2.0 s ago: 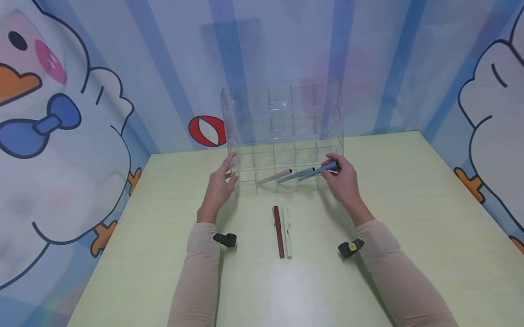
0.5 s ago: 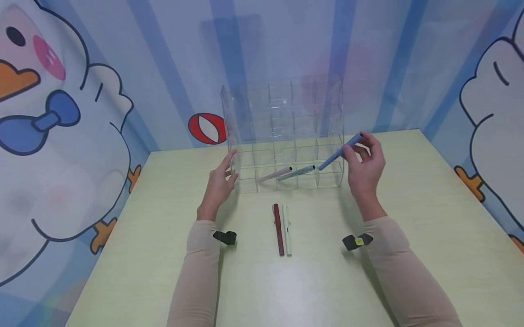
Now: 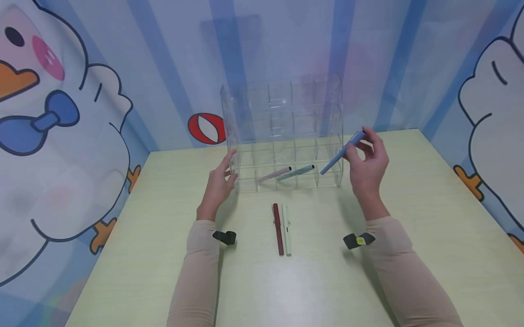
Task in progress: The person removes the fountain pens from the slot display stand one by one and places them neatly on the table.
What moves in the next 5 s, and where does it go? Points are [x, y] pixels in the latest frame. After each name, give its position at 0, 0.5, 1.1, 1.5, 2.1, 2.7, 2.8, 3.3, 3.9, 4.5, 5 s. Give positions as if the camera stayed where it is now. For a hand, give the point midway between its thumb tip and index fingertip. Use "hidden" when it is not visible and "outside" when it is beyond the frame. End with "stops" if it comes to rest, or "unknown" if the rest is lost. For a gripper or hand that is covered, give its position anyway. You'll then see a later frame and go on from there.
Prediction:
blue fountain pen: [342, 153] [342, 155] [336, 157] [331, 163] [327, 176] [322, 186] [321, 189] [317, 195] [314, 203] [312, 208] [309, 211]
right hand: [347, 139] [348, 139] [340, 139] [332, 142] [326, 153] [318, 162] [316, 164] [310, 171] [305, 179] [303, 184] [302, 188]

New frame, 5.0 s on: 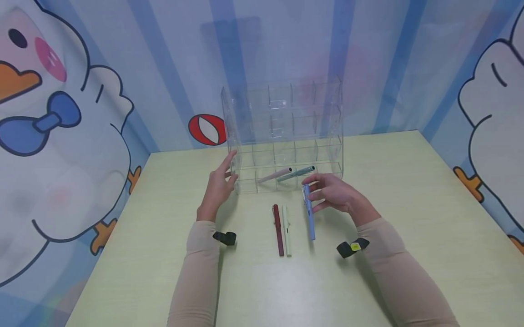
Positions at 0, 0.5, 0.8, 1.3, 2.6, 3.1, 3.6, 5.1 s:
blue fountain pen: [309, 212] [303, 219] [301, 221] [301, 226] [297, 229] stops
right hand: [302, 189] [295, 195] [293, 197] [291, 201] [290, 205] [291, 206] [289, 206] [289, 193]

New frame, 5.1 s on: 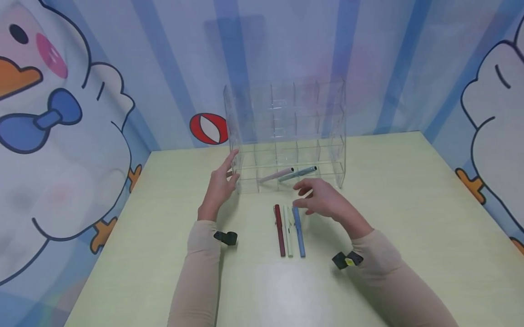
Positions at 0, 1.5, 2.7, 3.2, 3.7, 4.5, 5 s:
gray-green fountain pen: [298, 174] [298, 174] [297, 174] [297, 174] [298, 173] [305, 165] [316, 155]
right hand: [291, 193] [303, 168] [298, 170] [298, 170] [299, 169] [308, 159] [319, 145]

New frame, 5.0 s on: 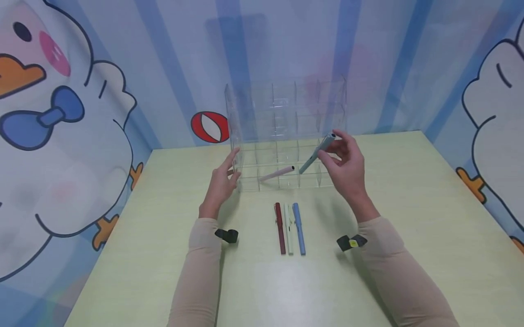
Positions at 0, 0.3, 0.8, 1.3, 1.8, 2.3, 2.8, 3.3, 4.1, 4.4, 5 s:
gray-green fountain pen: [317, 153] [322, 154] [328, 153] [327, 162] [331, 165] [331, 180] [330, 189] [328, 197] [323, 212] [319, 216] [314, 224]
right hand: [320, 144] [328, 139] [332, 139] [326, 142] [328, 143] [324, 157] [323, 167] [319, 176] [313, 191] [310, 196] [306, 203]

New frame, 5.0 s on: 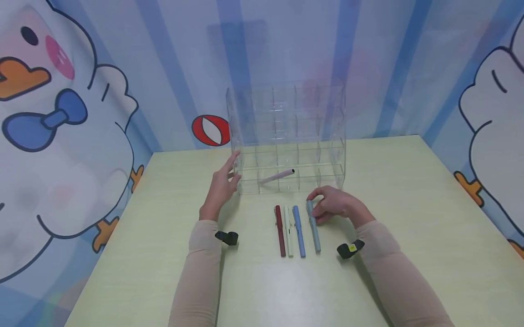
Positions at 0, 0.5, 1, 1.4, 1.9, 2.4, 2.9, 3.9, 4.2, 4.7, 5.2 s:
right hand: [306, 205] [303, 207] [301, 206] [301, 207] [301, 208] [302, 208] [304, 196] [298, 169] [295, 167] [286, 169] [282, 172]

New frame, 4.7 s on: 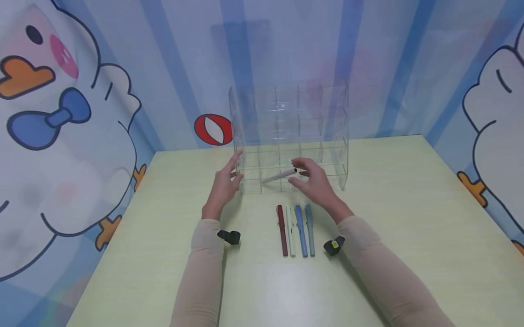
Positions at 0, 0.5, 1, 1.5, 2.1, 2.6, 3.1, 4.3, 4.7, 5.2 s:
pale pink fountain pen: [280, 175] [280, 175] [279, 176] [280, 176] [284, 173] [290, 169] [305, 164] [318, 171] [321, 179] [321, 192]
right hand: [288, 169] [284, 171] [282, 172] [282, 171] [287, 165] [295, 161] [309, 155] [319, 153] [316, 158] [312, 172]

